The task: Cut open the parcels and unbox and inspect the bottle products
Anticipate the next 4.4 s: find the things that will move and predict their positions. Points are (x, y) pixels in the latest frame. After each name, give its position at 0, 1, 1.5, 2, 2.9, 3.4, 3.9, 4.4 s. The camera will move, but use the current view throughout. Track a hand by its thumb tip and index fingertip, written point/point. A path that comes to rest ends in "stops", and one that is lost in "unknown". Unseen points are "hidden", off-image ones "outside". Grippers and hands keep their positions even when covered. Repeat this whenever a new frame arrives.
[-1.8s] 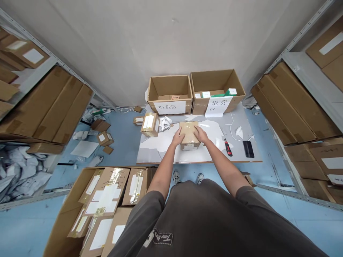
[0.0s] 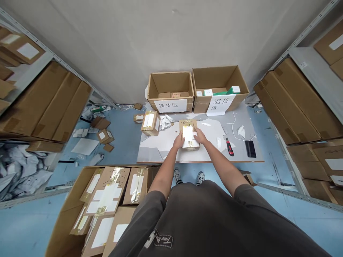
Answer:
left hand: (185, 138)/(181, 130) (191, 149)/(185, 139) (189, 148)/(184, 138) (188, 150)/(183, 139) (183, 151)/(181, 140) (186, 149)/(181, 138) (187, 150)/(182, 140) (183, 150)/(181, 139)
right hand: (194, 135)/(195, 126) (197, 144)/(197, 136) (195, 144)/(195, 137) (187, 152)/(188, 142) (195, 150)/(195, 140) (195, 146)/(193, 139) (189, 154)/(183, 145) (192, 150)/(191, 141)

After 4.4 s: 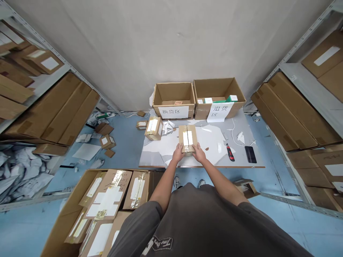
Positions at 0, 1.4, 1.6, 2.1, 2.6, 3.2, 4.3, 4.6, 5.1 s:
right hand: (193, 154)/(193, 145) (192, 156)/(188, 148) (197, 156)/(198, 146) (198, 156)/(198, 147) (194, 150)/(190, 143) (192, 154)/(189, 146) (193, 155)/(190, 147) (190, 155)/(186, 148) (192, 158)/(190, 150)

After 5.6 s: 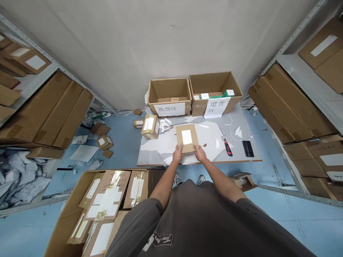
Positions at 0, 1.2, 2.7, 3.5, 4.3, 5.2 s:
red and black utility knife: (228, 147) (228, 147) (228, 147) (226, 145) (212, 138) (203, 136)
left hand: (183, 155)/(182, 144) (182, 158)/(176, 145) (182, 154)/(178, 143) (182, 154)/(176, 143) (183, 156)/(179, 144) (185, 159)/(180, 145)
right hand: (196, 152)/(194, 145) (182, 161)/(177, 151) (219, 149)/(221, 141) (226, 150)/(227, 145) (212, 141)/(212, 137) (203, 137)/(204, 137)

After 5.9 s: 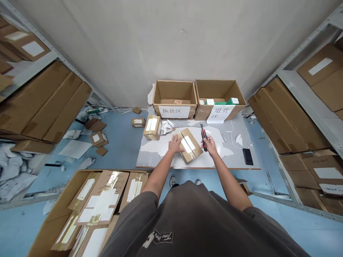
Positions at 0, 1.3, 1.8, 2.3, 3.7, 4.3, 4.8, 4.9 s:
red and black utility knife: (204, 138) (185, 139) (191, 145) hidden (207, 160) (213, 153) (224, 148) (224, 147)
right hand: (204, 138)/(204, 138) (185, 141)/(182, 136) (190, 149)/(187, 141) unknown

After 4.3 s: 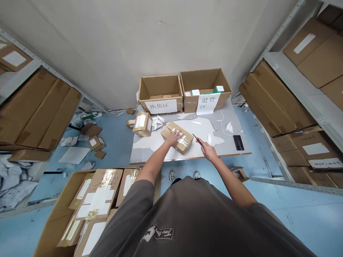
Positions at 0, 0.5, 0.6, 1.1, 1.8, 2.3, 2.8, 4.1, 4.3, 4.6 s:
red and black utility knife: (199, 142) (208, 135) (207, 135) (202, 135) (199, 142) (200, 142) (197, 140) (202, 144) (204, 139) (202, 134)
left hand: (178, 150)/(184, 134) (182, 148)/(182, 132) (183, 147)/(182, 132) (185, 147)/(183, 133) (185, 146)/(184, 135) (185, 147)/(184, 135) (185, 147)/(184, 136) (186, 142)/(184, 133) (183, 137)/(185, 131) (183, 139)/(185, 129)
right hand: (202, 147)/(199, 139) (206, 139)/(208, 131) (207, 137)/(209, 130) (202, 134)/(203, 129) (198, 140)/(196, 137) (197, 141)/(195, 138) (197, 141)/(195, 138) (202, 143)/(200, 141) (203, 137)/(202, 134) (202, 132)/(201, 133)

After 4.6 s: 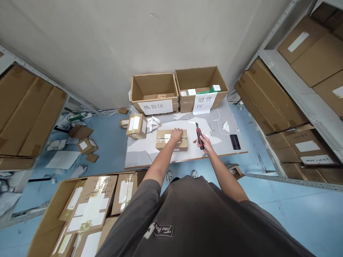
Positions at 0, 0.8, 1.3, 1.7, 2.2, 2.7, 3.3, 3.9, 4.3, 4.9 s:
red and black utility knife: (199, 136) (197, 138) (194, 143) (195, 141) (195, 141) (195, 139) (201, 134) (200, 130) (200, 132) (195, 133)
left hand: (181, 141)/(182, 131) (180, 139)/(181, 133) (180, 140)/(181, 133) (180, 140)/(181, 134) (180, 141)/(180, 134) (180, 141)/(180, 134) (179, 139)/(180, 136) (176, 152)/(178, 135) (181, 143)/(173, 131) (170, 151)/(173, 136)
right hand: (199, 135)/(198, 135) (195, 142)/(195, 137) (195, 145)/(193, 141) (196, 143)/(194, 140) (196, 142)/(193, 139) (196, 141)/(195, 137) (201, 137)/(201, 133) (202, 129)/(200, 130) (202, 131)/(200, 131) (197, 132)/(195, 133)

